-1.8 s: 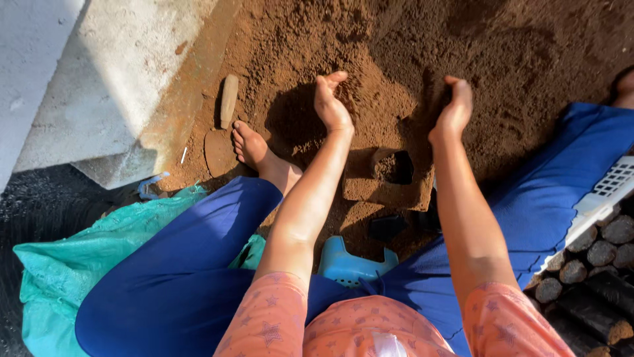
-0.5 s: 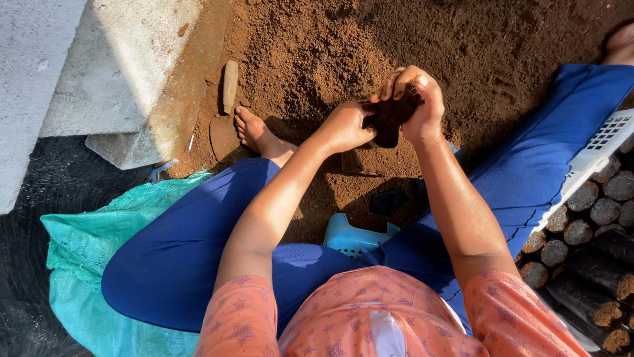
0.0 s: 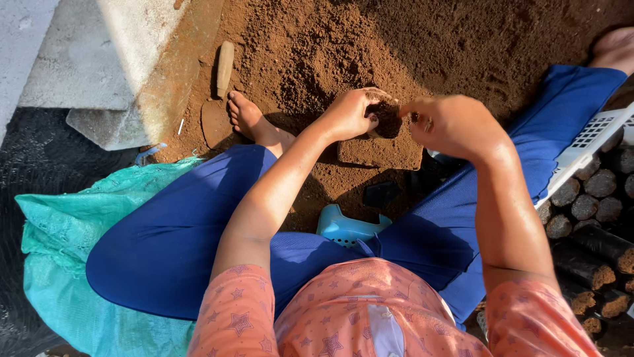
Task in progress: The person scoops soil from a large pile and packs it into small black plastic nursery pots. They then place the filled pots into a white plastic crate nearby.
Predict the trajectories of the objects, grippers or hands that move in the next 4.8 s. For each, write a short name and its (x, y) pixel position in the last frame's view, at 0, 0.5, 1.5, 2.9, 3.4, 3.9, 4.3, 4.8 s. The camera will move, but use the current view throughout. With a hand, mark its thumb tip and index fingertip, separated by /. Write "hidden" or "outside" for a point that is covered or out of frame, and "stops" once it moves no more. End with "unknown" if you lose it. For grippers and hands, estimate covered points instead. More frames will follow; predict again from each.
black plastic nursery pot: (384, 119) (383, 127) (376, 131) (388, 122) (371, 124) (371, 124) (380, 113) (376, 121)
left hand: (372, 126)/(362, 128) (370, 131)/(374, 112) (373, 116)/(366, 116) (369, 117)/(361, 132) (357, 96)/(350, 107) (378, 38)/(374, 32) (385, 130)/(383, 120) (366, 134)/(369, 122)
right hand: (415, 129)/(404, 115) (397, 158)/(401, 135) (384, 156)/(377, 138) (411, 120)/(422, 141) (413, 99)/(414, 119) (423, 39)/(400, 42) (455, 42)/(434, 43) (416, 71)/(407, 84)

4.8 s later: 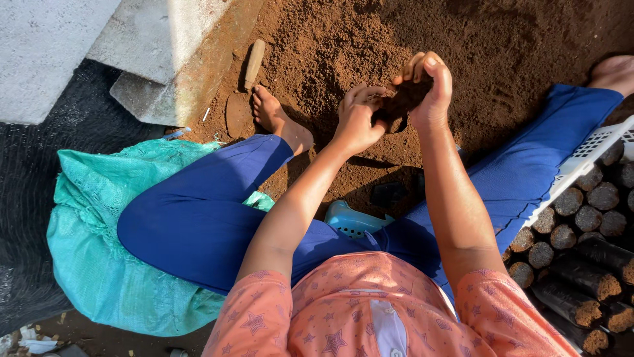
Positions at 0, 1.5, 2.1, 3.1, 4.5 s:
black plastic nursery pot: (389, 115) (387, 129) (384, 129) (386, 112) (379, 123)
left hand: (379, 126)/(383, 116) (377, 120)/(365, 128) (375, 117)/(370, 126) (354, 95)/(388, 103) (359, 98)/(369, 94)
right hand: (433, 60)/(423, 75) (401, 123)/(411, 130) (405, 124)/(411, 132) (430, 91)/(422, 103) (405, 73)/(381, 82)

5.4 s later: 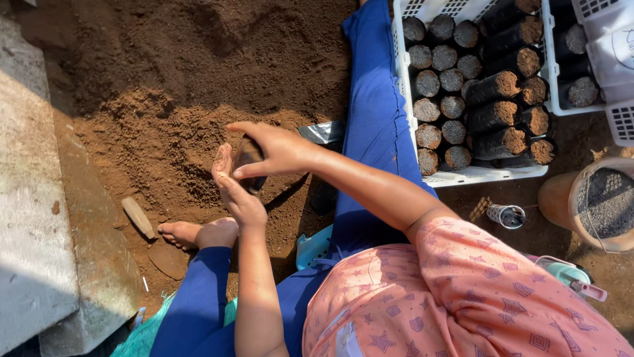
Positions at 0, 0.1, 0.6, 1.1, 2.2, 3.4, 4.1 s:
black plastic nursery pot: (250, 164) (266, 142) (482, 42) (477, 58) (473, 67) hidden hidden
black plastic nursery pot: hidden hidden (314, 126) (314, 126) (317, 130) (248, 174) (238, 156)
left hand: (221, 177)/(223, 149) (244, 166)/(238, 130) (243, 141)/(256, 125) (235, 153)/(247, 145) (234, 184)/(217, 175) (249, 181)/(250, 178) (225, 179)/(206, 182)
right hand: (236, 177)/(227, 125) (258, 159)/(246, 119) (472, 53)/(486, 23) (483, 70)/(475, 44) (328, 133)/(324, 120) (257, 170)/(262, 171) (248, 159)/(254, 144)

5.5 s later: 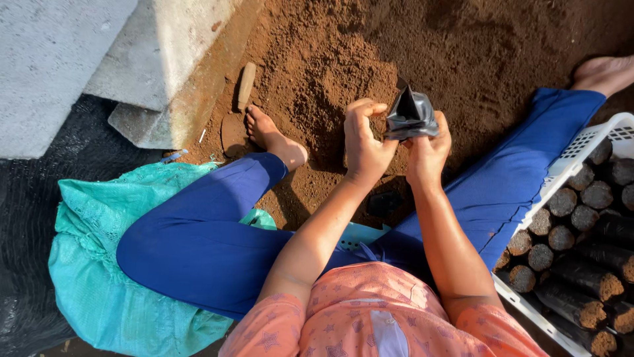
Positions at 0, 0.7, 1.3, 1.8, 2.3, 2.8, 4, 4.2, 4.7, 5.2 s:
black plastic nursery pot: (409, 115) (400, 123) (390, 120) (389, 122) (396, 94) (390, 86) (386, 103) (382, 131) (340, 167) (369, 149)
left hand: (399, 125)/(381, 112) (385, 124)/(371, 123) (378, 122)/(366, 121) (373, 124)/(389, 116) (381, 103)/(392, 78) (379, 96)/(388, 69) (373, 85)/(383, 73) (365, 114)/(380, 116) (323, 170)/(338, 152) (351, 148)/(368, 124)
right hand: (413, 114)/(419, 117) (413, 122)/(427, 123) (408, 123)/(417, 130) (491, 104)/(497, 106) (482, 92)/(484, 109) (464, 90)/(453, 100) (397, 113)/(407, 104) (393, 145)/(398, 133) (353, 190)/(354, 173) (386, 111)/(380, 96)

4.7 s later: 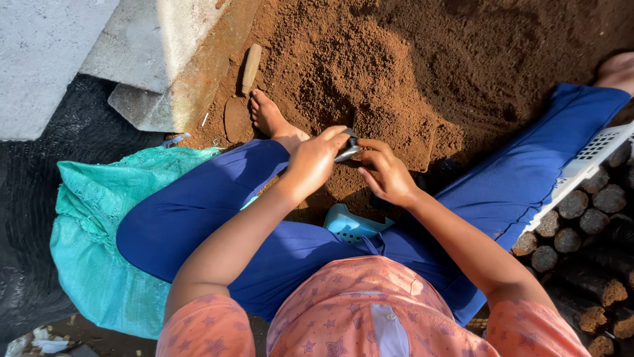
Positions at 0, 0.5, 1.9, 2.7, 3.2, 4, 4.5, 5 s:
black plastic nursery pot: (348, 148) (379, 127) (381, 117) (382, 120) (396, 120) (404, 112) (404, 114) (408, 107)
left hand: (330, 151)/(346, 133) (359, 130)/(378, 106) (372, 117)/(384, 107) (355, 96)/(357, 87) (359, 97)/(394, 98) (358, 94)/(404, 85) (352, 91)/(401, 94) (358, 91)/(400, 91)
right hand: (359, 172)/(361, 155) (397, 96)/(392, 81) (404, 68)/(402, 84) (366, 125)/(374, 124) (409, 119)/(410, 116) (416, 102)/(418, 100) (417, 134)/(419, 118) (440, 96)/(424, 96)

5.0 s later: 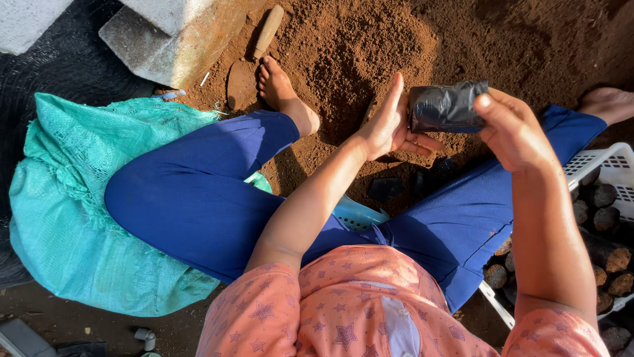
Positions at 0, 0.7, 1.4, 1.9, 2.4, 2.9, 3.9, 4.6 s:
black plastic nursery pot: (447, 107) (446, 114) (433, 126) (439, 114) (439, 114) (429, 116) (423, 114) (422, 115)
left hand: (394, 78)/(429, 87) (394, 87)/(435, 83) (420, 96)/(428, 86) (381, 16)/(400, 20) (457, 58)/(451, 68) (408, 113)/(420, 116) (401, 116)/(402, 109) (400, 114)/(402, 112)
right hand: (479, 102)/(460, 99) (459, 99)/(462, 102) (412, 144)/(423, 145) (479, 44)/(468, 45) (513, 68)/(483, 62) (510, 77)/(485, 69) (480, 85)/(459, 94) (430, 149)/(439, 126)

